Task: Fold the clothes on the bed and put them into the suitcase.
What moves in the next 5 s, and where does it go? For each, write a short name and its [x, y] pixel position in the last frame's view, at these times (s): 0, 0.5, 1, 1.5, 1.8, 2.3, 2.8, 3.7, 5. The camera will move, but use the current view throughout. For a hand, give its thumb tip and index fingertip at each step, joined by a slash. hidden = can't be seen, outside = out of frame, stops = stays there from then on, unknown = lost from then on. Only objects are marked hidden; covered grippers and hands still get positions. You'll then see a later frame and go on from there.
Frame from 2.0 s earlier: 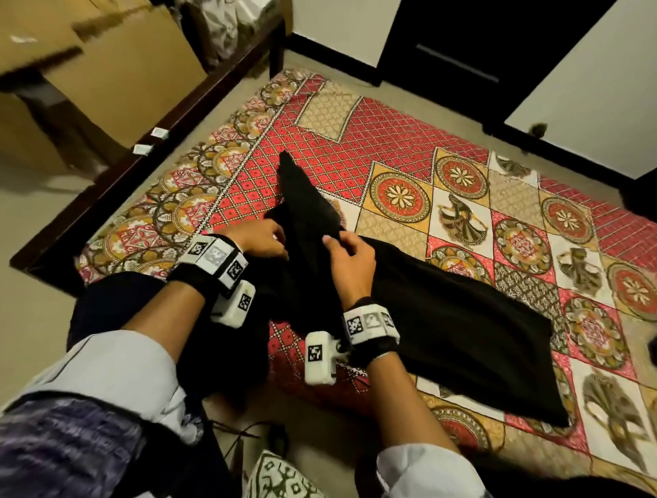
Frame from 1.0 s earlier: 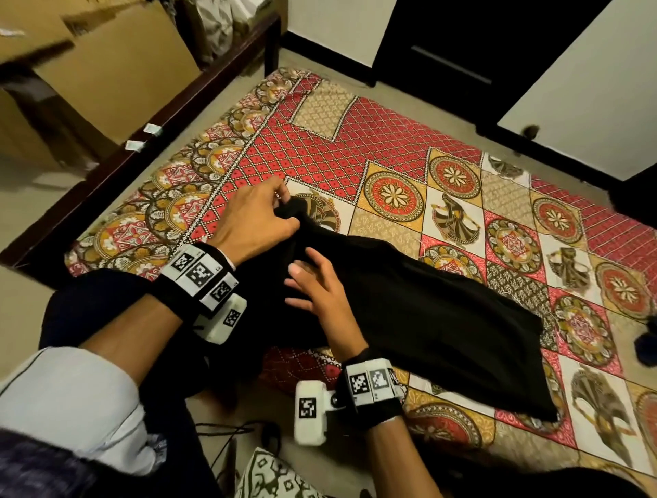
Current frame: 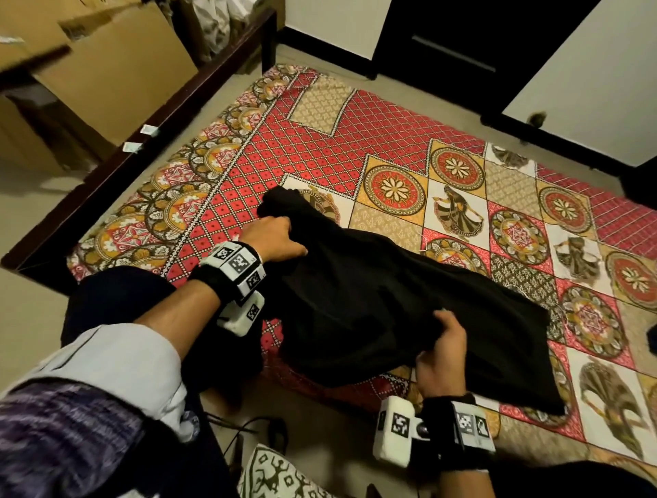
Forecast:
black long-sleeved top: [385, 300] [382, 294] [383, 306] [381, 306] [379, 303] [386, 304] [382, 308] [405, 306] [395, 307]
left hand: [305, 251]/[288, 235] [267, 268]/[259, 253] [305, 205]/[277, 205] [304, 198]/[290, 205] [284, 207]/[277, 203] [296, 221]/[301, 203] [294, 283]/[315, 229] [370, 266]/[376, 240] [300, 280]/[306, 287]
right hand: [429, 308]/[423, 301] [381, 310]/[383, 297] [417, 304]/[426, 295] [449, 308]/[466, 290] [486, 321]/[497, 299] [505, 324]/[514, 303] [505, 361]/[521, 312] [436, 380]/[420, 341] [422, 352]/[433, 332]

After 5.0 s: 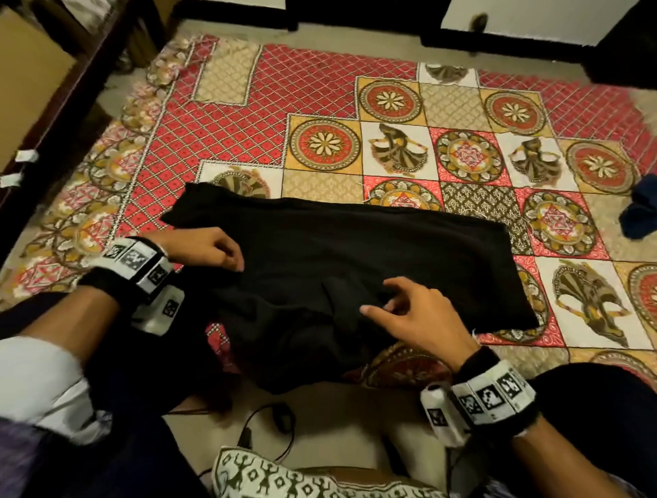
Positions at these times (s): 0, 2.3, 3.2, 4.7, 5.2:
black long-sleeved top: [334, 269] [361, 274] [360, 277] [354, 263] [347, 260]
left hand: [230, 270]/[239, 275] [216, 285]/[208, 278] [205, 268]/[201, 265] [262, 226]/[260, 219] [314, 300]/[306, 276]
right hand: [364, 309]/[381, 283] [625, 255]/[577, 293] [575, 319]/[546, 272] [524, 237]/[527, 227] [467, 271]/[479, 245]

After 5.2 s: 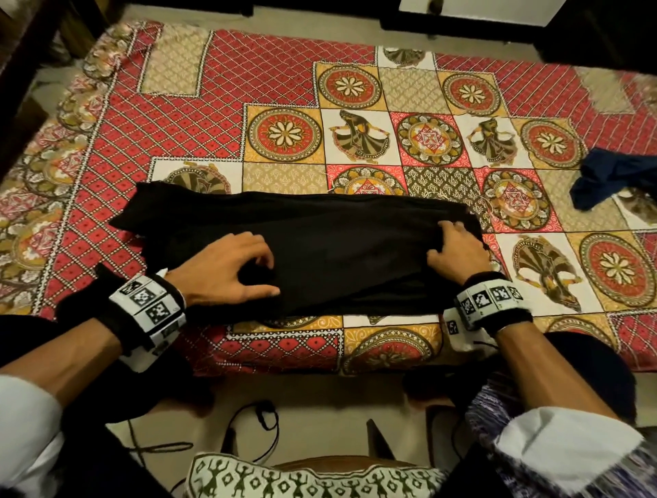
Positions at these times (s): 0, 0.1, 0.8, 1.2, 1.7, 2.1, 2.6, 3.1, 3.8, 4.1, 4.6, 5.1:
black long-sleeved top: [313, 252] [311, 253] [310, 258] [313, 260] [287, 273] [284, 272] [300, 256] [296, 258] [281, 251] [289, 258] [321, 259] [312, 251]
left hand: [279, 295]/[271, 271] [277, 308]/[276, 266] [222, 268]/[203, 253] [111, 279]/[98, 273] [171, 293]/[180, 291] [144, 236]/[160, 239] [180, 281]/[182, 274] [206, 281]/[194, 277] [221, 307]/[223, 278] [217, 300]/[221, 277] [169, 280]/[197, 272] [189, 243]/[196, 231]
right hand: [432, 253]/[443, 226] [415, 247]/[419, 229] [293, 332]/[286, 302] [234, 347]/[227, 325] [154, 364]/[171, 281] [124, 348]/[111, 331] [297, 260]/[298, 252] [327, 215]/[340, 214] [325, 192]/[334, 183] [409, 179]/[375, 118] unknown

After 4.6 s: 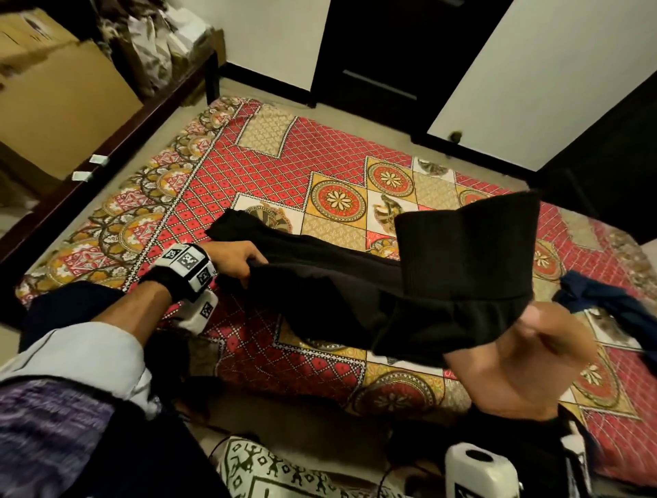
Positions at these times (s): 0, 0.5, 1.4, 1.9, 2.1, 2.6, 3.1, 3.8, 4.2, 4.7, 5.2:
black long-sleeved top: [364, 298] [371, 286] [359, 296] [351, 294] [349, 295] [350, 296] [360, 291] [276, 256] [284, 264] [280, 258] [280, 266]
left hand: [244, 285]/[267, 285] [264, 262]/[268, 254] [324, 324]/[321, 274] [325, 312]/[310, 264] [320, 309]/[303, 263] [317, 314]/[303, 262] [346, 270]/[339, 264] [248, 225]/[243, 226] [237, 220]/[227, 219] [229, 222]/[211, 207] [270, 254]/[263, 227]

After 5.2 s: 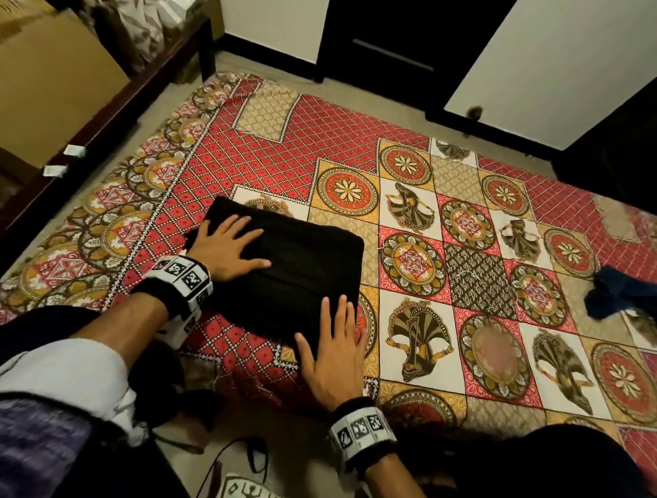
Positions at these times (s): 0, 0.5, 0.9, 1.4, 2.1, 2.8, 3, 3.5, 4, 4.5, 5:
black long-sleeved top: [282, 272] [285, 278] [285, 278] [284, 277] [283, 274] [285, 273] [292, 271] [450, 290] outside outside outside
left hand: [271, 258]/[263, 225] [280, 262]/[272, 229] [259, 242]/[234, 213] [240, 237]/[203, 233] [235, 241]/[232, 247] [243, 245]/[235, 254] [250, 244]/[244, 249] [398, 254]/[387, 249] outside outside outside
right hand: [302, 332]/[328, 300] [318, 254]/[337, 230] [320, 270]/[347, 245] [337, 296]/[356, 281] [328, 288]/[326, 291] [331, 288]/[333, 286] [341, 284]/[344, 275] [527, 313]/[524, 297] outside outside outside

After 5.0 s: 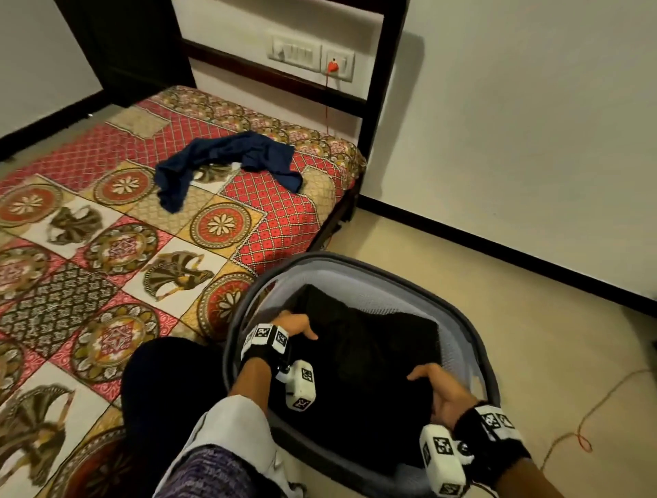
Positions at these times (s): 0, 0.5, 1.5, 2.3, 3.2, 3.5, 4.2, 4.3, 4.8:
black long-sleeved top: [361, 375] [347, 379] [342, 382] [296, 319] hidden hidden hidden hidden hidden
navy blue garment: [226, 152] [226, 152] [226, 152] [222, 151] [164, 238] [41, 309] outside outside outside
left hand: [321, 336]/[295, 323] [308, 349]/[290, 341] [328, 352]/[318, 338] [250, 246]/[243, 242] [58, 251]/[85, 244] outside unknown
right hand: [407, 385]/[411, 385] [383, 386]/[388, 394] [353, 384]/[387, 377] [281, 175]/[288, 175] [107, 297]/[107, 295] outside unknown

